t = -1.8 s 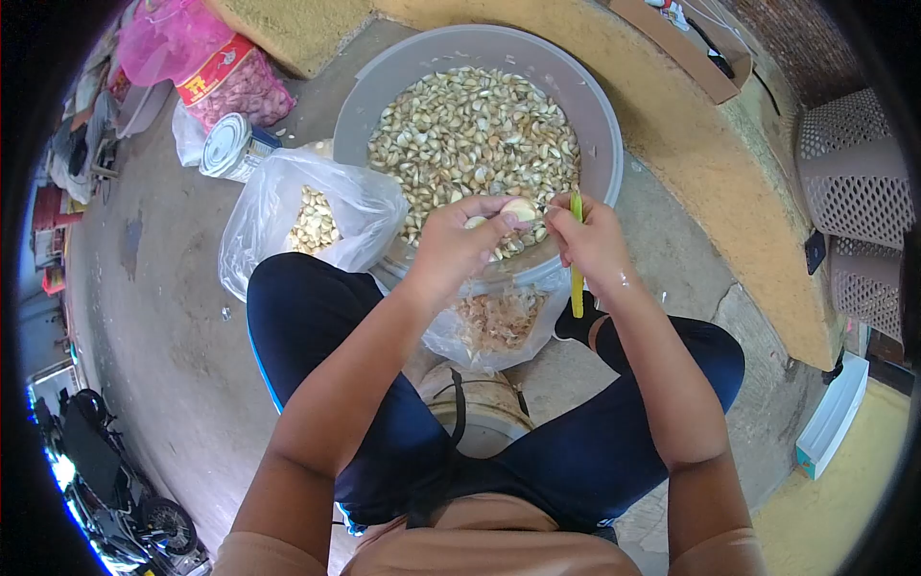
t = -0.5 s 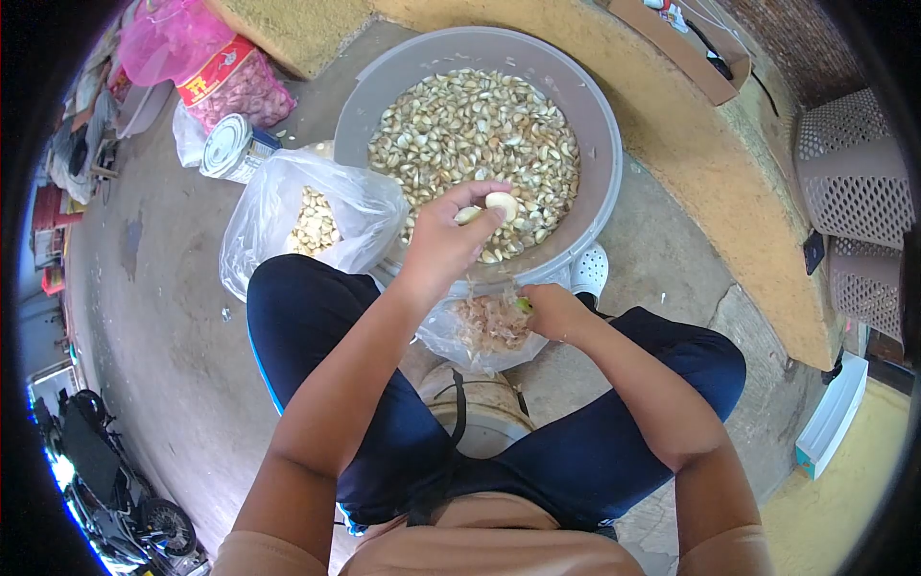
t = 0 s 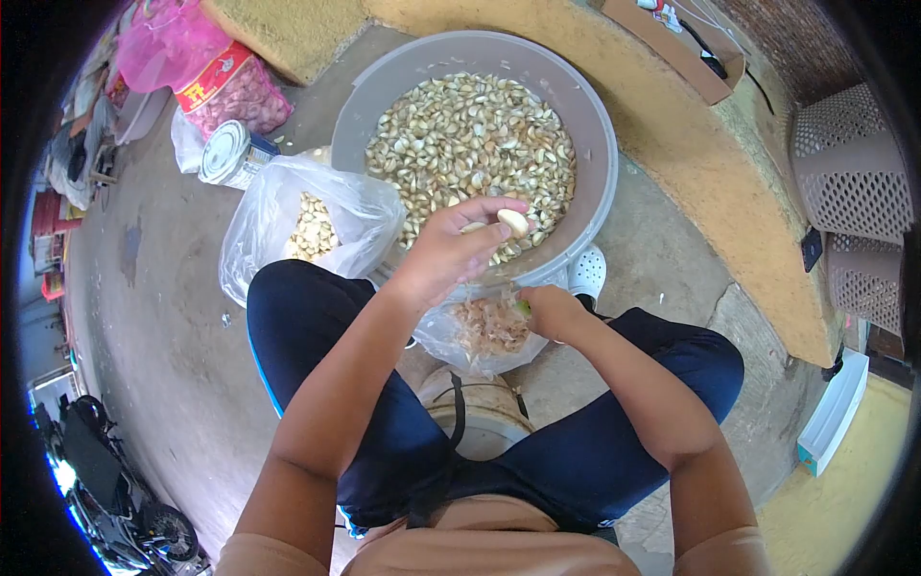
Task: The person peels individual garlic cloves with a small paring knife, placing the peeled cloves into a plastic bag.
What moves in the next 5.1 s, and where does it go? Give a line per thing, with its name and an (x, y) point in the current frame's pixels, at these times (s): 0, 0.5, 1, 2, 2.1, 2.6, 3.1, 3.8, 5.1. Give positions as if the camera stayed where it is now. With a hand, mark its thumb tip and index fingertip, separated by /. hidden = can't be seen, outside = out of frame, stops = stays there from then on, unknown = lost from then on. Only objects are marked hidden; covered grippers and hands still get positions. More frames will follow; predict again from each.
yellow-green paring knife: (524, 308) (565, 270) (554, 247) (541, 253) (541, 255) (540, 258) (551, 240) stops
large pale garlic clove: (512, 222) (509, 218) (521, 238) (519, 236) (518, 233) (511, 219) (514, 224) (517, 230) (512, 219)
left hand: (506, 229)/(519, 211) (498, 217)/(512, 205) (515, 239)/(522, 232) (514, 237)/(517, 231) (512, 234)/(515, 229) (500, 224)/(503, 214) (503, 223)/(510, 217) (509, 233)/(513, 224) (503, 223)/(504, 212)
right hand: (532, 320)/(525, 300) (527, 256)/(538, 253) (522, 261)/(544, 246) (518, 262)/(531, 258) (519, 264)/(532, 260) (516, 271)/(534, 259) (527, 247)/(545, 235) stops

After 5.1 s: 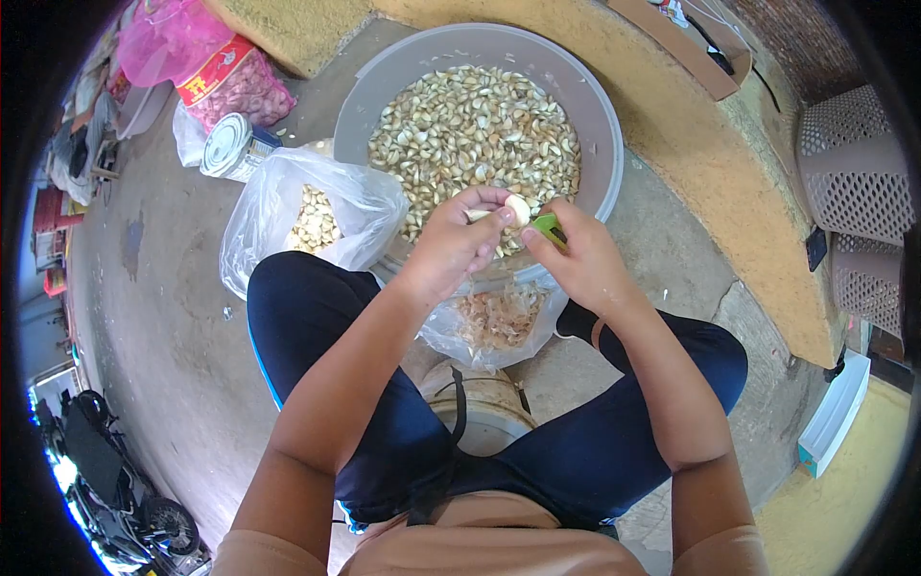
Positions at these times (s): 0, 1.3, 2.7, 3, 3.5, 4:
left hand: (507, 214)/(508, 203) (516, 216)/(511, 205) (510, 213)/(510, 211) (509, 212)/(508, 208) (505, 212)/(505, 210) (492, 204)/(508, 193)
right hand: (526, 236)/(551, 235) (527, 230)/(551, 234) (520, 241)/(544, 231) (521, 235)/(548, 229) (517, 243)/(539, 238) (523, 237)/(539, 218)

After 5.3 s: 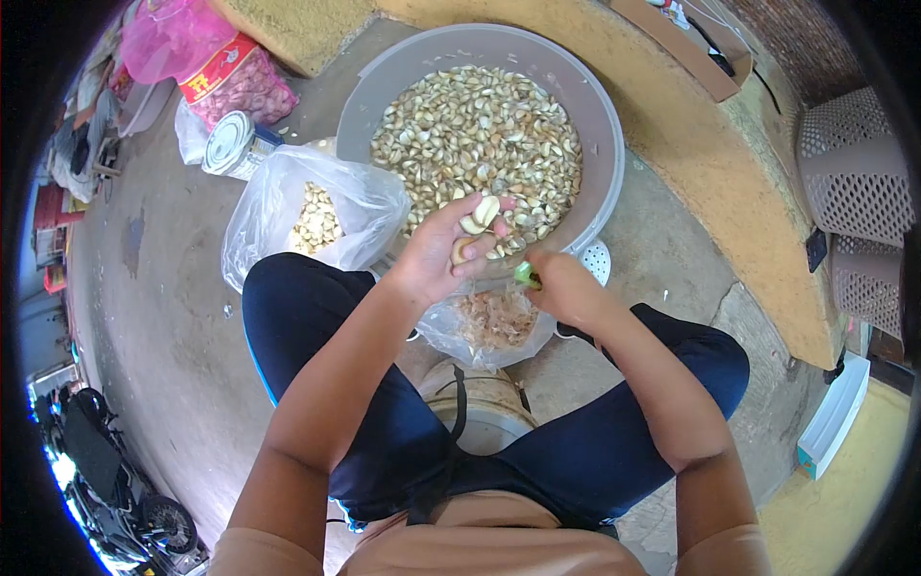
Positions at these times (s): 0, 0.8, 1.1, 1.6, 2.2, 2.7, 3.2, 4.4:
yellow-green paring knife: (528, 276) (521, 286) (521, 300) (555, 235) stops
white garlic clove: (471, 225) (510, 210) (514, 210) (509, 205) (522, 216) stops
left hand: (476, 196)/(511, 207) (495, 208)/(507, 207) (500, 210)/(509, 207) (495, 207)/(502, 199) (509, 217)/(514, 211) (514, 219)/(519, 210) stops
right hand: (534, 294)/(533, 269) (529, 306)/(529, 289) (541, 320)/(537, 309) (529, 245)/(545, 230) (529, 241)/(553, 240) (529, 241)/(553, 238) (531, 244)/(549, 245) (527, 243)/(547, 249)

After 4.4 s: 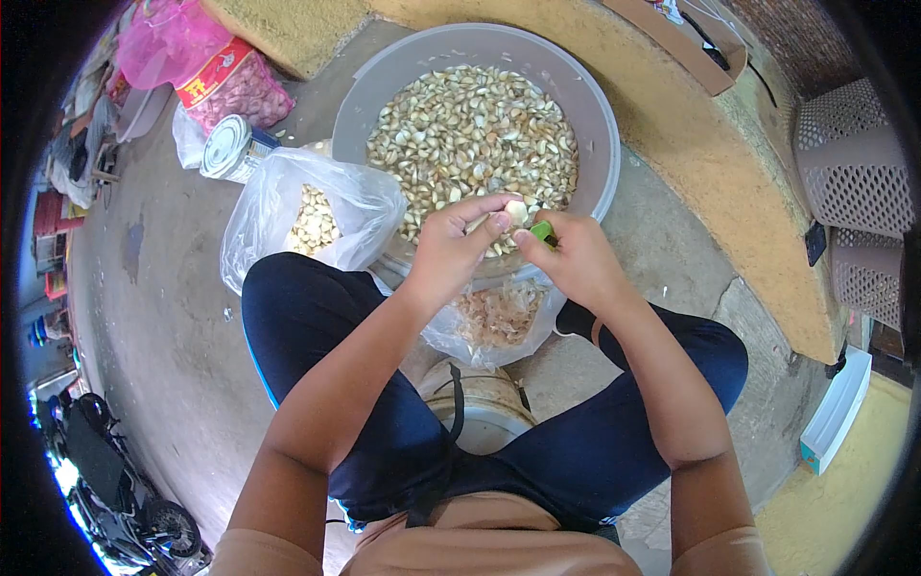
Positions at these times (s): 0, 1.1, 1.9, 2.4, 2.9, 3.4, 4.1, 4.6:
yellow-green paring knife: (544, 233) (567, 300) (559, 299) (513, 296) (557, 262) (552, 222) (545, 222) (546, 214)
white garlic clove: (515, 212) (394, 187) hidden hidden hidden hidden hidden hidden
tan-skinned garlic clove: hidden hidden hidden (473, 204) (495, 209) (514, 213) (513, 213) (523, 197)
left hand: (510, 216)/(514, 202) (389, 183)/(386, 186) (336, 161)/(341, 173) (474, 213)/(476, 192) (487, 200)/(482, 193) (510, 193)/(516, 199) (512, 195)/(519, 198) (517, 188)/(512, 184)
right hand: (520, 239)/(540, 245) (536, 313)/(544, 289) (541, 302)/(539, 297) (533, 303)/(531, 301) (518, 258)/(530, 252) (514, 239)/(536, 222) (511, 235)/(535, 238) (515, 221)/(549, 227)

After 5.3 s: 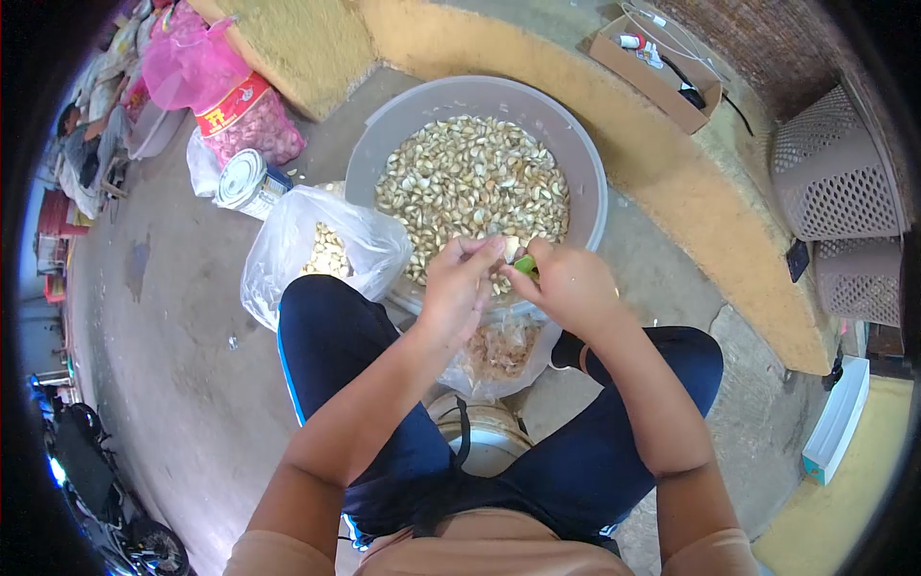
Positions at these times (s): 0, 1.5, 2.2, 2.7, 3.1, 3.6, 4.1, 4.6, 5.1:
yellow-green paring knife: (527, 265) (507, 389) (527, 384) (488, 388) (493, 393) (489, 398) (519, 400) stops
tan-skinned garlic clove: (512, 249) (463, 388) (458, 404) (463, 376) (469, 383) (471, 384) (481, 369) (485, 369) (490, 366)
left hand: (495, 243)/(491, 249) (462, 388)/(459, 369) (457, 408)/(456, 388) (454, 382)/(456, 371) (461, 385)/(454, 378) (465, 382)/(456, 379) (467, 369)/(470, 361) stops
right hand: (509, 274)/(539, 266) (494, 402)/(522, 388) (494, 372)/(505, 356) (457, 395)/(470, 375) (468, 399)/(480, 381) (472, 401)/(479, 383) (477, 384)/(486, 365) (484, 386)/(481, 360) (487, 375)/(486, 359)

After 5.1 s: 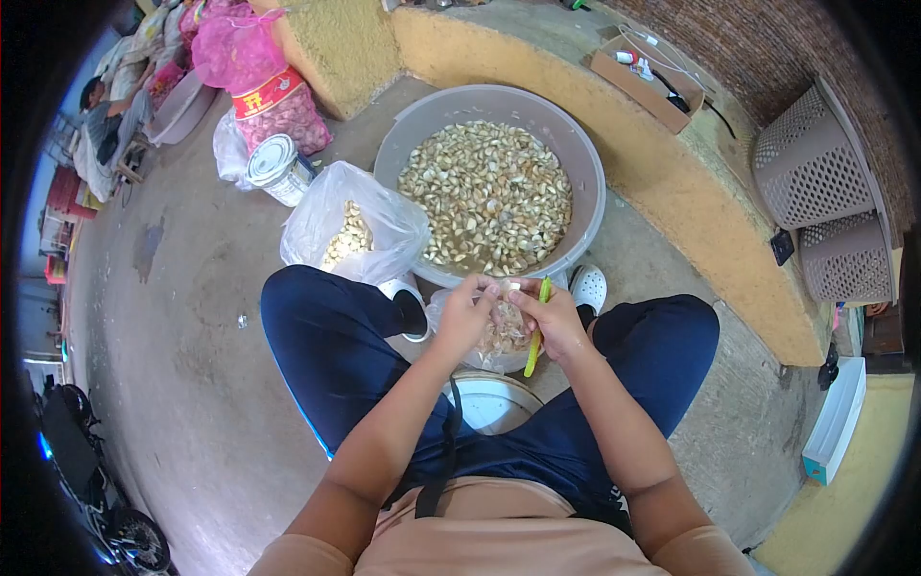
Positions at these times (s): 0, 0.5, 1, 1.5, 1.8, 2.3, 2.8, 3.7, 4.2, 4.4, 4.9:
yellow-green paring knife: (538, 327) (547, 323) (541, 326) (544, 326) (542, 328) (545, 332) (552, 328) (540, 310) (463, 232) (561, 293) (560, 324)
tan-skinned garlic clove: (514, 288) (527, 279) (516, 287) (513, 297) (512, 299) (513, 307) (519, 297) hidden hidden hidden hidden
small yellowish garlic clove: hidden hidden hidden hidden hidden hidden hidden hidden hidden (515, 309) (523, 288)
left hand: (498, 288)/(498, 290) (498, 291)/(495, 291) (507, 298)/(506, 293) (499, 308)/(499, 299) (501, 313)/(495, 306) (487, 291)/(486, 290) (495, 310)/(493, 308) (499, 345)/(499, 343) (521, 330)/(520, 332) (520, 308)/(525, 302) (520, 291)/(518, 273)
right hand: (512, 293)/(510, 286) (532, 277)/(523, 270) (517, 291)/(516, 281) (511, 299)/(518, 297) (512, 301)/(517, 302) (512, 312)/(508, 302) (523, 304)/(516, 289) (529, 309)/(534, 304) (452, 240)/(460, 233) (534, 278)/(541, 275) (531, 302)/(535, 298)

